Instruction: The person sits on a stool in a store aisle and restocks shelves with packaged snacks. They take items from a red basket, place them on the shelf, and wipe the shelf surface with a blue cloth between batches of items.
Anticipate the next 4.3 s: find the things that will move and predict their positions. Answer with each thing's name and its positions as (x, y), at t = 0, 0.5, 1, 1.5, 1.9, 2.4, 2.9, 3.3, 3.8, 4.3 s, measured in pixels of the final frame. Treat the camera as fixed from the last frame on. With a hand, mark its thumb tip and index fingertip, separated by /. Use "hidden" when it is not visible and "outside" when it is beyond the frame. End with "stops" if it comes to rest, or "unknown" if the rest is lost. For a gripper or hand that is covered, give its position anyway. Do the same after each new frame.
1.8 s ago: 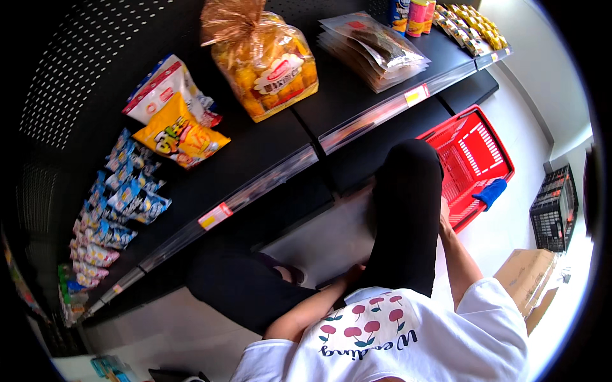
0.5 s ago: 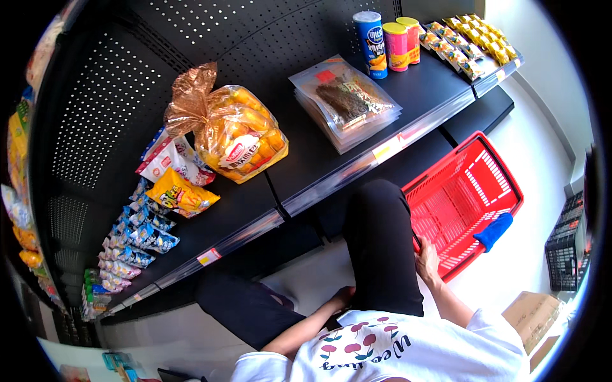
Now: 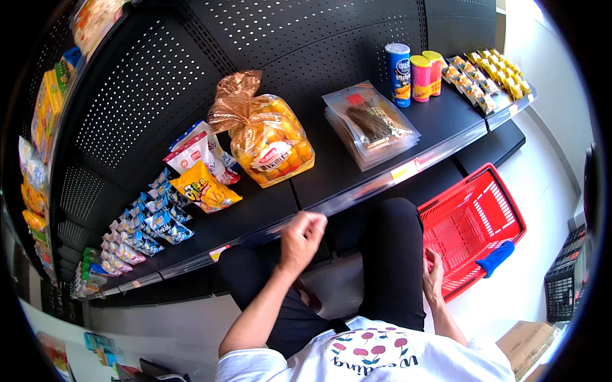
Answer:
clear bag of yellow bread rolls with bronze top: (267, 138) (267, 138) (269, 138) (262, 141) (370, 139) (461, 217) (437, 228) (443, 232) stops
left hand: (324, 221)/(321, 222) (233, 159)/(230, 154) (247, 156)/(248, 150) (232, 162)/(235, 151) (230, 164)/(237, 153) (240, 161)/(245, 153) (245, 162)/(248, 155) (238, 160)/(238, 153) (238, 155)/(235, 150) (251, 151)/(240, 144)
right hand: (423, 259)/(428, 250) (323, 170)/(321, 150) (259, 128)/(265, 110) (251, 119)/(263, 107) (398, 65)/(410, 73) (473, 207)/(474, 197) (444, 221)/(449, 212) (470, 217)/(476, 205) (451, 182)/(451, 169) (269, 113)/(276, 95)

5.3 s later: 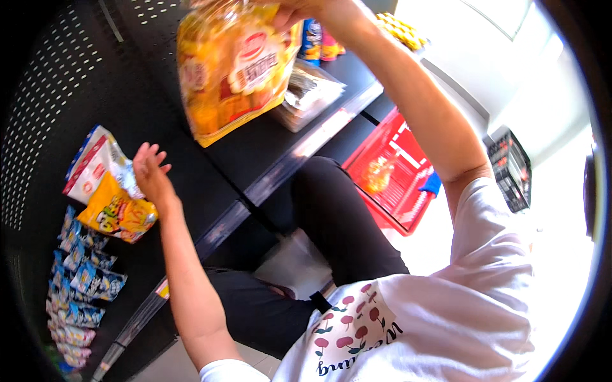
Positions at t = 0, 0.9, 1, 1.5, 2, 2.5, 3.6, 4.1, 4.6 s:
clear bag of yellow bread rolls with bronze top: (237, 67) (405, 179) (397, 184) (396, 192) stops
blue cloth: (432, 183) (432, 183) (432, 183) (439, 168) (434, 177) (428, 122) (379, 66) (407, 75) (414, 61)
left hand: (148, 150)/(146, 144) (161, 158)/(160, 152) (163, 158)/(161, 152) (168, 158)/(166, 152) (168, 160)/(166, 153) (174, 155)/(173, 148) (179, 167)/(184, 160) (177, 169)/(182, 163) (182, 167)/(187, 162)
right hand: outside (415, 174)/(411, 164) (406, 183)/(401, 171) (424, 180)/(426, 171) (430, 179)/(436, 185) (425, 131)/(427, 129) (381, 87)/(376, 75) (412, 82)/(412, 83) (420, 63)/(424, 63)

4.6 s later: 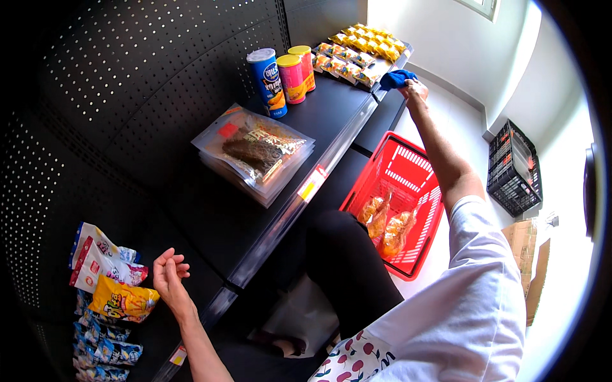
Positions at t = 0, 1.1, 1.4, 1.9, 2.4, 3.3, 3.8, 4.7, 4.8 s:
blue cloth: (396, 80) (323, 171) (282, 231) (217, 312) (153, 348) (135, 325) (152, 288) (161, 211) (167, 233)
left hand: (168, 259)/(172, 250) (177, 254)/(182, 245) (161, 261)/(166, 251) (145, 281)/(148, 269) (118, 306)/(117, 294) (112, 313)/(110, 302) (126, 308)/(125, 293) (253, 297)/(261, 288) (267, 294)/(275, 285)
right hand: (404, 78)/(408, 76) (322, 160)/(326, 154) (300, 196)/(302, 184) (262, 251)/(264, 240) (211, 322)/(187, 316) (197, 266)/(184, 256) (196, 252)/(180, 250) (201, 187)/(186, 185) (219, 201)/(200, 198)

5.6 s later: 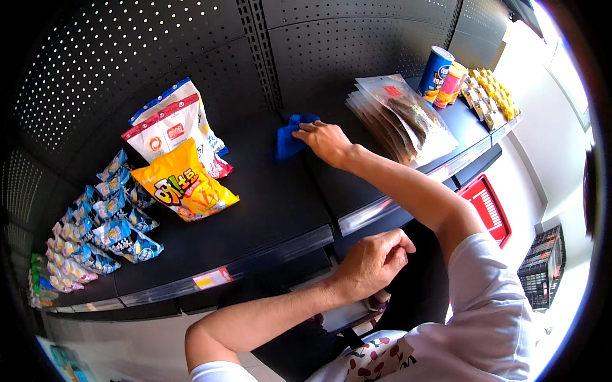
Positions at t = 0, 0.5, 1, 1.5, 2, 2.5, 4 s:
blue cloth: (292, 137) (322, 53) (301, 58) (270, 29) (259, 96) (211, 27) (310, 139)
left hand: (406, 250)/(407, 249) (413, 264)/(412, 261) (417, 267)/(416, 263) (414, 265)/(412, 261) (413, 266)/(417, 257) (409, 270)/(413, 263) (408, 264)/(406, 263)
right hand: (312, 142)/(297, 131) (330, 55)/(330, 49) (317, 61)/(317, 53) (283, 29)/(281, 21) (278, 97)/(272, 89) (239, 16)/(230, 8) (334, 147)/(323, 137)

